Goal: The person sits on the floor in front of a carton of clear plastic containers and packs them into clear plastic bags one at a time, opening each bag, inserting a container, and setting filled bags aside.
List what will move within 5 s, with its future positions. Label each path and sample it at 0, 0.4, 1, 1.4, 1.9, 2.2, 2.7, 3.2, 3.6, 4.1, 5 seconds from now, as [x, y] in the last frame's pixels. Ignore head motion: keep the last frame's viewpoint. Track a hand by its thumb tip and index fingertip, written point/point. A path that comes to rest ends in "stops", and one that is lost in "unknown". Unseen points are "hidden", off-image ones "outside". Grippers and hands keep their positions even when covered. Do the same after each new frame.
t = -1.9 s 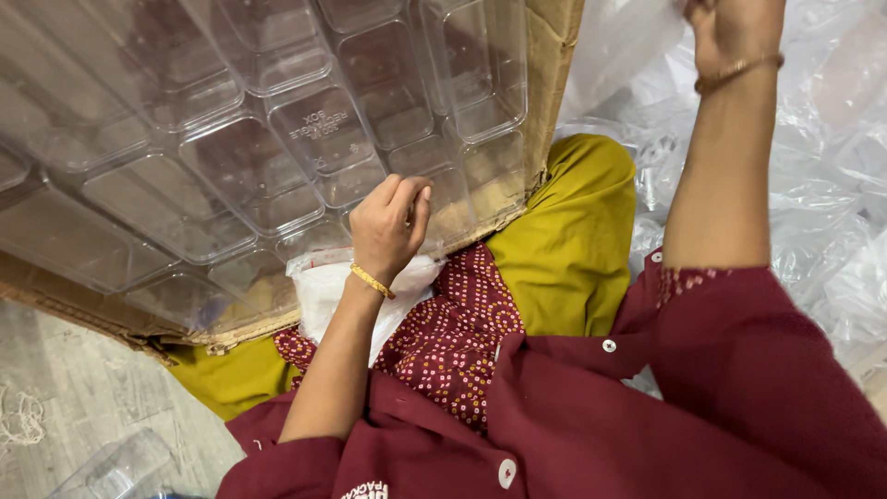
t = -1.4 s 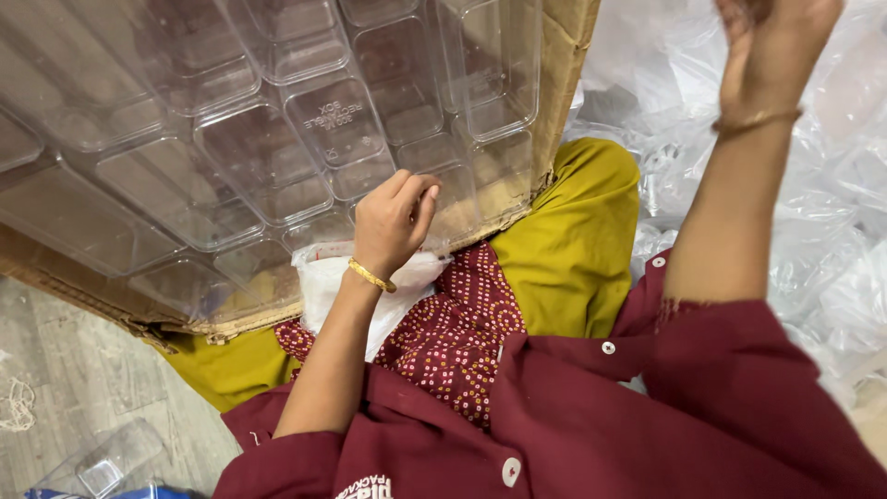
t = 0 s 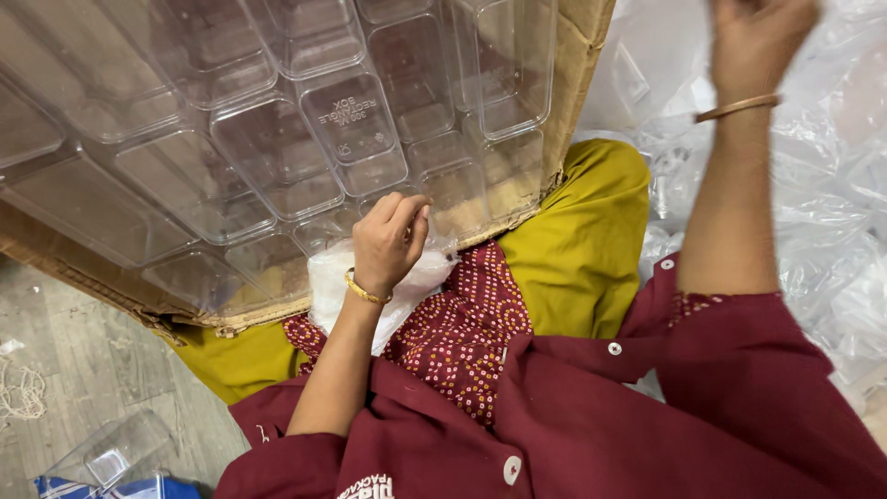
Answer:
clear plastic bag: hidden hidden hidden hidden hidden hidden hidden [428, 183] [429, 244] [399, 296] [437, 254]
white bundle of plastic bags: [371, 291] [371, 291] [371, 291] [371, 291] [373, 288] [364, 292] [368, 292] [344, 322] [326, 325] stops
left hand: [424, 210]/[426, 205] [425, 207]/[430, 203] [330, 260]/[326, 246] [336, 259]/[334, 240] [362, 300]/[361, 290] [361, 301]/[360, 293] [363, 284]/[365, 272] [351, 251]/[391, 249] [418, 224]/[436, 196] [411, 213]/[417, 217] [382, 197]/[391, 215]
right hand: outside outside [763, 33]/[770, 23] [682, 75]/[670, 79] [415, 247]/[405, 233] [376, 271]/[376, 259] [414, 233]/[412, 213] [510, 58]/[511, 64] [385, 340]/[379, 333] [422, 216]/[411, 189] [447, 208]/[449, 225]

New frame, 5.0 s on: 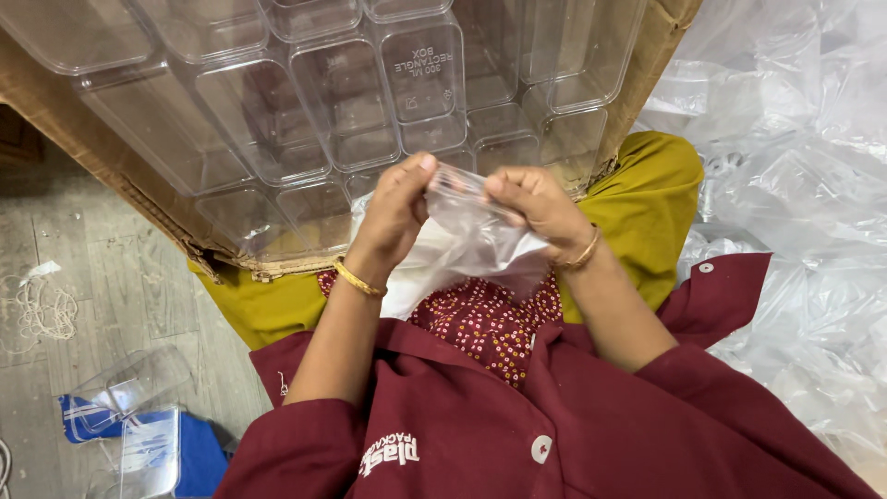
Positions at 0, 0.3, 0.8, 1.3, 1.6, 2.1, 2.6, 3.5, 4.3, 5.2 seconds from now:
clear plastic bag: [474, 229] [508, 201] [511, 222] [480, 179] [464, 200] [489, 216] hidden hidden hidden hidden
clear rectangular plastic container: [504, 155] [504, 155] [512, 165] [457, 107] [431, 136] [534, 138] hidden hidden hidden hidden
clear plastic bag: hidden hidden hidden hidden hidden hidden hidden hidden [422, 224] [512, 138]
left hand: [429, 164]/[434, 183] [464, 162]/[451, 164] [475, 168]/[478, 134] [422, 130]/[439, 121] [375, 93]/[377, 74] [426, 97]/[424, 91] [380, 182]/[377, 170] [398, 272]/[388, 259] [397, 264]/[390, 256] [442, 243]/[441, 235]
right hand: [490, 184]/[488, 202] [574, 143]/[565, 148] [567, 192]/[556, 165] [528, 97]/[529, 89] [469, 70]/[472, 66] [591, 179]/[556, 158] outside [439, 257]/[437, 237] [457, 204]/[467, 198] [582, 59]/[594, 63]

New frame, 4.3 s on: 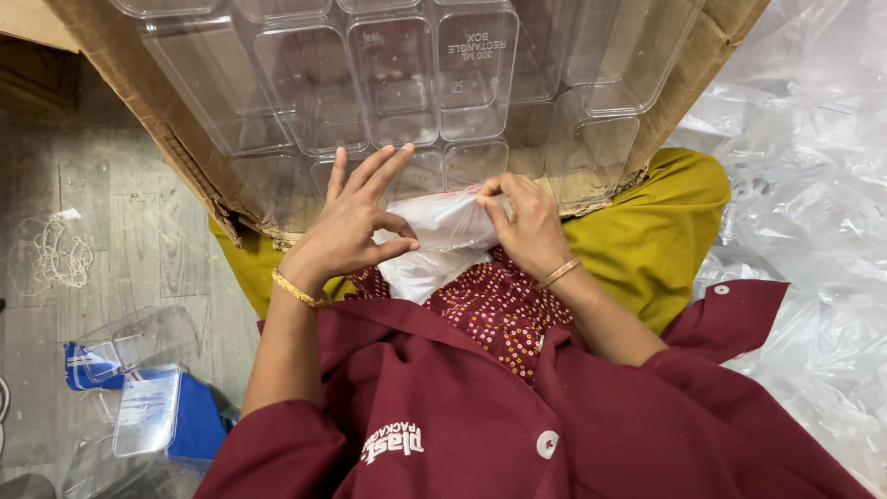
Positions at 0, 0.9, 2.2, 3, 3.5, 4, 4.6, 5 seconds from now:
white bundle of plastic bags: [435, 238] [442, 251] [469, 213] [468, 213] [460, 212] [447, 222] [437, 222] [432, 240]
clear plastic bag: [443, 215] [545, 138] [413, 267] [401, 272] [388, 266] [369, 268] [416, 287] [385, 307]
thin white string: hidden hidden [484, 186] [511, 205] [526, 216] [508, 229] hidden hidden
left hand: [415, 251]/[408, 243] [461, 236]/[460, 228] [387, 246]/[418, 209] [378, 255]/[425, 221] [383, 253]/[399, 209] [362, 248]/[380, 205] [416, 280]/[438, 261] [393, 314]/[431, 298]
right hand: [480, 199]/[491, 194] [626, 67]/[637, 73] [498, 209]/[514, 184] [704, 118]/[690, 118] [501, 213]/[509, 210] [504, 234]/[496, 226] [493, 238]/[475, 235] [486, 263]/[476, 262]

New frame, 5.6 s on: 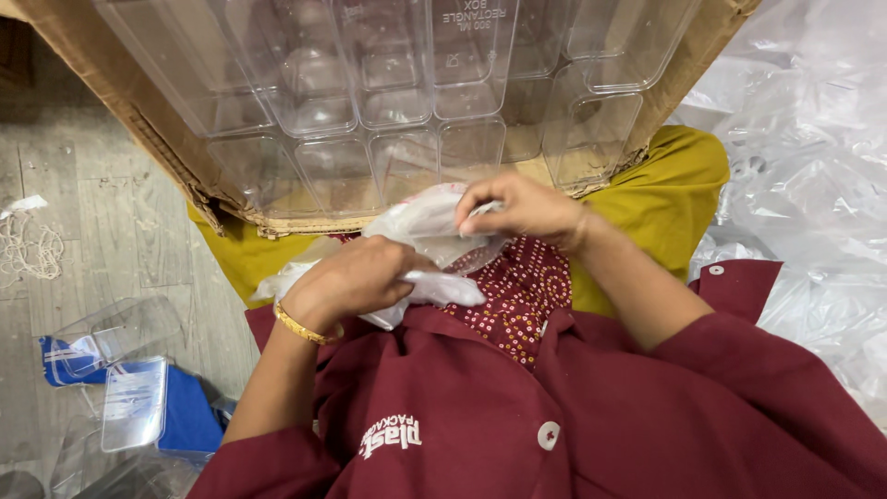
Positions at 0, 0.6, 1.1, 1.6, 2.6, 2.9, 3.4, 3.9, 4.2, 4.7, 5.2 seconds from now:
white bundle of plastic bags: [430, 225] [440, 213] [439, 213] [455, 209] [441, 211] [441, 209] [436, 209] [438, 212] [437, 211] [444, 208] [450, 209]
clear plastic bag: [381, 287] [389, 269] [361, 258] [366, 255] [385, 268] [395, 270] [389, 270] [405, 266] [404, 265] [403, 265] [370, 263]
thin white string: hidden [499, 199] hidden hidden [505, 215] [485, 236] [477, 235] [490, 218] [493, 221] [470, 226] [488, 218]
left hand: [406, 285]/[437, 266] [411, 256]/[440, 213] [390, 247]/[434, 199] [399, 241]/[444, 201] [406, 249]/[447, 200] [433, 264]/[467, 235] [433, 270]/[455, 252] [462, 237]/[464, 221] [467, 235]/[467, 222] [449, 227]/[445, 223] [431, 204]/[429, 197]
right hand: [465, 230]/[457, 223] [491, 202]/[487, 179] [486, 199]/[487, 202] [539, 141]/[540, 144] [495, 225]/[497, 216] [480, 243]/[482, 232] [469, 234]/[476, 222] [485, 227]/[490, 216] [485, 224]/[487, 221] [479, 228]/[491, 229] [507, 214]/[501, 230]

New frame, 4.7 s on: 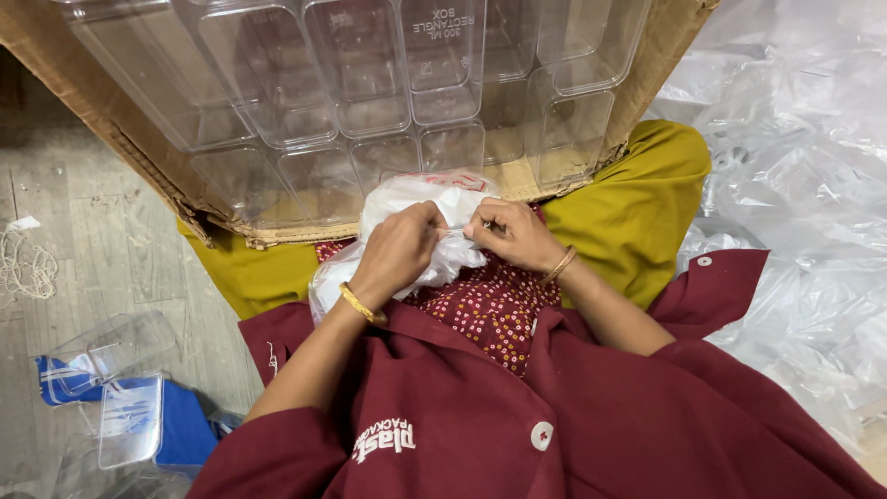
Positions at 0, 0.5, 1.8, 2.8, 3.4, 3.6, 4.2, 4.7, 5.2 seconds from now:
white bundle of plastic bags: [430, 211] [435, 211] [440, 223] [455, 212] stops
clear plastic bag: [395, 270] [362, 269] [421, 255] [442, 172] [485, 153] [569, 55] [367, 176] [386, 232] [393, 204]
clear plastic bag: hidden hidden hidden [432, 194] [475, 167] [554, 67] [363, 191] [386, 239] [389, 216]
thin white string: [460, 229] [478, 220] hidden [179, 359] stops
left hand: [439, 231]/[434, 226] [420, 208]/[418, 201] [438, 204]/[438, 193] [424, 162]/[436, 138] [411, 173]/[419, 154] [359, 130]/[371, 115] [342, 133]/[357, 118] [375, 162]/[391, 151] [369, 154]/[383, 141]
right hand: [469, 230]/[481, 231] [496, 215]/[491, 232] unknown

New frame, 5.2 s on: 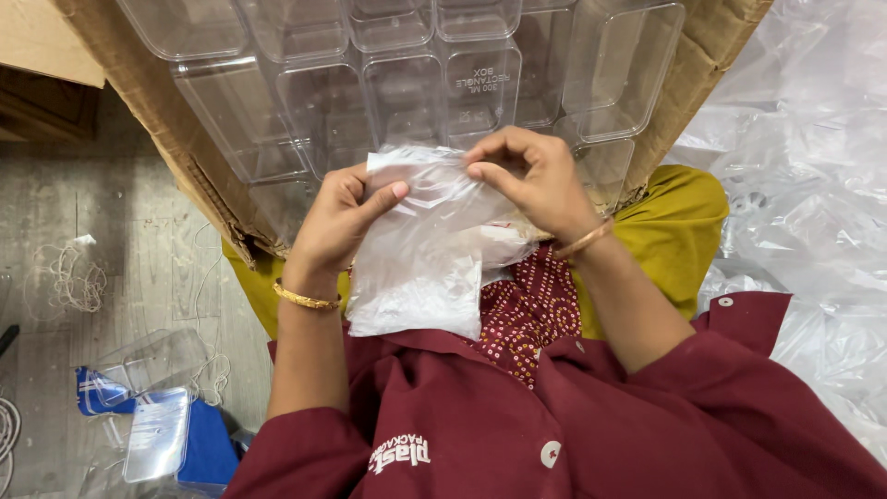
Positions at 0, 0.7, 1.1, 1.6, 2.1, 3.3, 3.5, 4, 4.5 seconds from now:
clear plastic bag: [423, 236] [431, 216] [699, 94] [451, 192] [430, 216] [469, 224] [472, 223] [507, 197] [631, 129]
clear plastic bag: [419, 247] [417, 248] [427, 231] [408, 227] [433, 230] [428, 252] [431, 250] [444, 256] [413, 158]
left hand: [404, 189]/[417, 178] [396, 186]/[412, 160] [393, 180]/[411, 152] [391, 168]/[409, 153] [409, 164]/[420, 151] [462, 133]/[462, 133] [468, 135]/[477, 134] [481, 129]/[495, 146] [563, 65]/[556, 47]
right hand: [473, 174]/[472, 162] [504, 201]/[504, 195] [812, 103]/[817, 89] [435, 287]/[428, 269] [436, 291]/[430, 281] [494, 143]/[498, 141] [498, 140]/[503, 135] [538, 139]/[534, 144] [700, 29]/[689, 25]

